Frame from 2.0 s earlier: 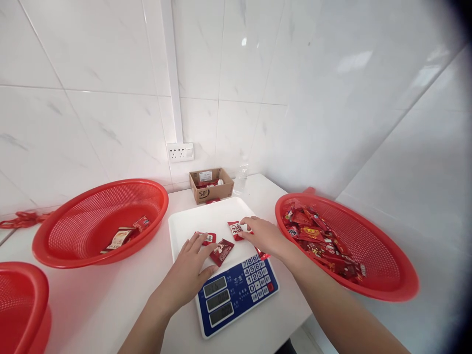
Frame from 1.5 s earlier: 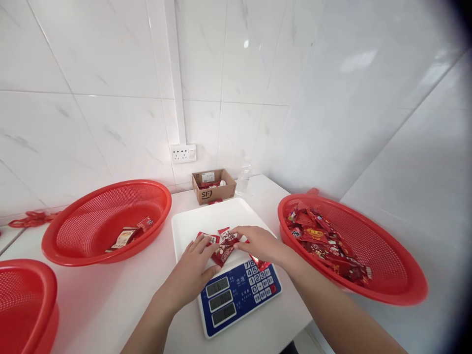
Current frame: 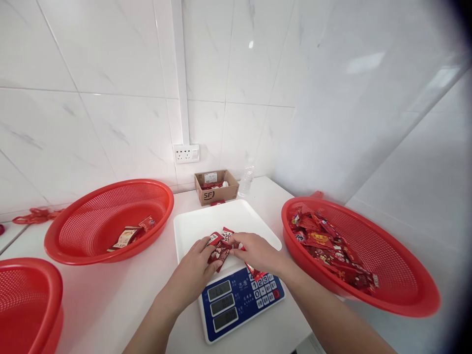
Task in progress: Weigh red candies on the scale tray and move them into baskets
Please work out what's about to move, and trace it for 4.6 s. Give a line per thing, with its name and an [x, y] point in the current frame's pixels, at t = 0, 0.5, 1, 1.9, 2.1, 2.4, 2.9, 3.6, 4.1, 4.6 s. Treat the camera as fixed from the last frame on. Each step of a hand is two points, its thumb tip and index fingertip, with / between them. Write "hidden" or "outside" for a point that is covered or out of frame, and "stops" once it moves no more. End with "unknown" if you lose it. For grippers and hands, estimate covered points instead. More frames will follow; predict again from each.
red candy packet with yellow lettering: [254, 269] [256, 260] [239, 241] [238, 247] [238, 247] [240, 245] stops
small orange-red candy packet: hidden hidden hidden hidden hidden hidden hidden [332, 233] [268, 229] [232, 222]
left hand: [218, 259]/[222, 248] [221, 266]/[226, 249] [220, 265]/[226, 249] [220, 269]/[229, 252] [221, 268]/[228, 251] [221, 267]/[226, 249] [219, 254]/[220, 242] [217, 253]/[217, 240] [220, 258]/[224, 246] [220, 262]/[224, 248]
right hand: [232, 249]/[229, 252] [234, 235]/[233, 236] [237, 247]/[231, 234] [241, 243]/[230, 242] [241, 248]/[229, 244] [252, 246]/[241, 240] [327, 266]/[311, 249] [331, 236]/[328, 230] [269, 233]/[265, 231] [245, 228]/[238, 219]

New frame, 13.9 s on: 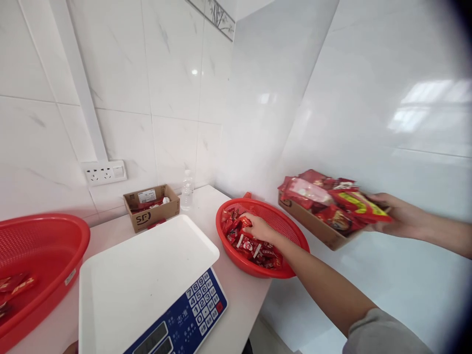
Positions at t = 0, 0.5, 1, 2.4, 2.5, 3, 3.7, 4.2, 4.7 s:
large flat red packet: [244, 222] [222, 222] [169, 262] [169, 262] [169, 262] [169, 262] [169, 262] [177, 260] [176, 253]
small orange-red candy packet: hidden [230, 210] [180, 239] [179, 285] stops
red candy packet with yellow lettering: hidden hidden hidden hidden hidden [127, 296] [127, 296] [138, 271] [136, 269]
long dark red candy packet: hidden hidden hidden [254, 217] [241, 220] [181, 236] [198, 226] [194, 232] [197, 230]
right hand: [244, 230]/[238, 221] [228, 214]/[224, 203] [182, 240]/[176, 236] [247, 220]/[246, 215] [233, 225]/[232, 218] [172, 240]/[172, 240] [194, 225]/[192, 221] [191, 227]/[187, 226] [199, 221]/[194, 219]

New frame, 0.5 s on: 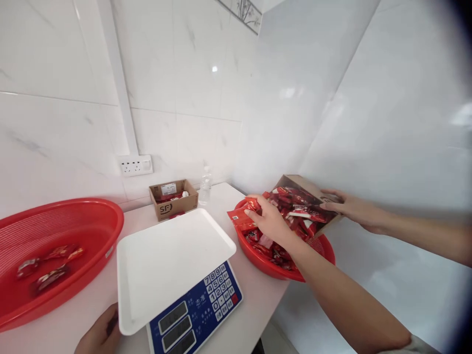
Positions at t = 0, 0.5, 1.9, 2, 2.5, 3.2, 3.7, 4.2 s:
large flat red packet: [240, 217] [189, 249] [189, 249] [189, 249] [189, 249] [189, 249] [196, 248] [195, 242]
small orange-red candy packet: [251, 205] [203, 228] [202, 268] stops
red candy packet with yellow lettering: hidden hidden hidden hidden [159, 271] [159, 271] [165, 252] [163, 250]
long dark red candy packet: hidden hidden [273, 215] [260, 216] [201, 226] [217, 219] stops
right hand: [247, 209]/[243, 198] [202, 230]/[196, 226] [266, 218]/[265, 213] [251, 221]/[250, 214] [194, 229]/[193, 229] [213, 218]/[211, 214] [211, 219]/[207, 218] [218, 214]/[213, 212]

